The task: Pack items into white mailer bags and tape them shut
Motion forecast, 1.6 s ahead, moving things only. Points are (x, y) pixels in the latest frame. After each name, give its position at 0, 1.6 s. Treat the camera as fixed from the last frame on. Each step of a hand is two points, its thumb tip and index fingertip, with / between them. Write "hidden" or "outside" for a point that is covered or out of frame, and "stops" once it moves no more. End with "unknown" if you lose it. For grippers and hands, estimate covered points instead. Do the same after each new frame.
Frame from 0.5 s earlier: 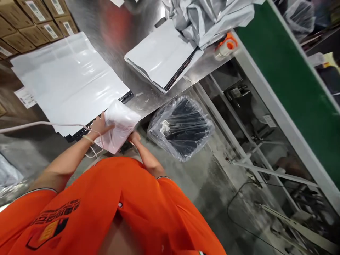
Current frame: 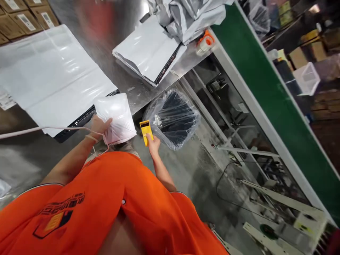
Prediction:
yellow tape dispenser: (147, 132) (130, 154)
left hand: (111, 120)/(95, 117) (116, 96)/(111, 95)
right hand: (146, 132)/(147, 139) (131, 156)/(135, 163)

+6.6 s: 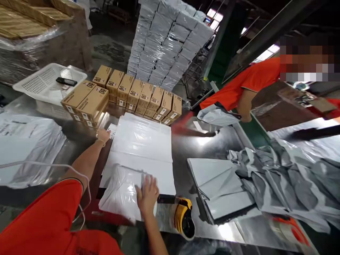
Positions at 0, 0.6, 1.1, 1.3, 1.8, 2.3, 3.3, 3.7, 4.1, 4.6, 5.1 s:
white wrapped mailer parcel: (126, 193) (125, 195) outside stops
printed shipping label: (112, 131) (120, 145) (134, 195) (135, 216) (125, 238) (121, 240) (120, 236) (131, 238) (132, 238) (129, 233) (123, 232)
left hand: (111, 131)/(109, 132) (112, 149)/(111, 140) (142, 189)/(137, 182) (148, 203)/(142, 194) (148, 215)/(143, 211) (145, 219)/(139, 216) (142, 213)/(138, 207) (145, 222)/(136, 215) (142, 222)/(134, 212) (141, 218)/(134, 217) (140, 220)/(133, 213)
right hand: (142, 186)/(146, 176) (136, 184)/(139, 176) (135, 192)/(142, 205) (145, 199)/(148, 205) (147, 208)/(148, 208) (144, 210)/(146, 212) (142, 213)/(144, 213) (138, 214)/(141, 214) (134, 214)/(138, 216) (139, 218)/(140, 220) (138, 218)/(137, 216)

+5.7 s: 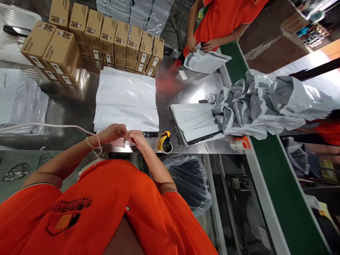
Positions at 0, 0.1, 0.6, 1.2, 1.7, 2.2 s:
printed shipping label: (119, 142) (120, 141) (115, 145) (119, 142) (123, 139) (125, 150)
right hand: (126, 137)/(126, 137) (126, 136)/(126, 136) (126, 133)/(128, 135) (126, 134)/(129, 135) (127, 131)/(130, 132) (121, 144)/(126, 146)

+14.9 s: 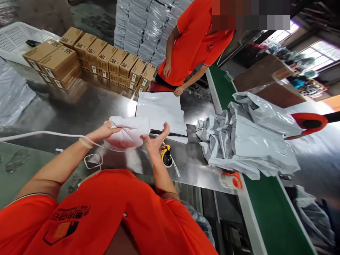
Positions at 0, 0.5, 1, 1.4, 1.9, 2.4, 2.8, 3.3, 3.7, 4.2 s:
yellow tape dispenser: (166, 156) (166, 156) (166, 156) (166, 156) (166, 156) (165, 153) (168, 147) (140, 130) (141, 133) (140, 135)
white mailer parcel with pinkish tint: hidden (120, 134) (123, 138) (123, 138) (125, 135) (124, 137) (126, 138) (123, 141) (120, 144) (120, 144)

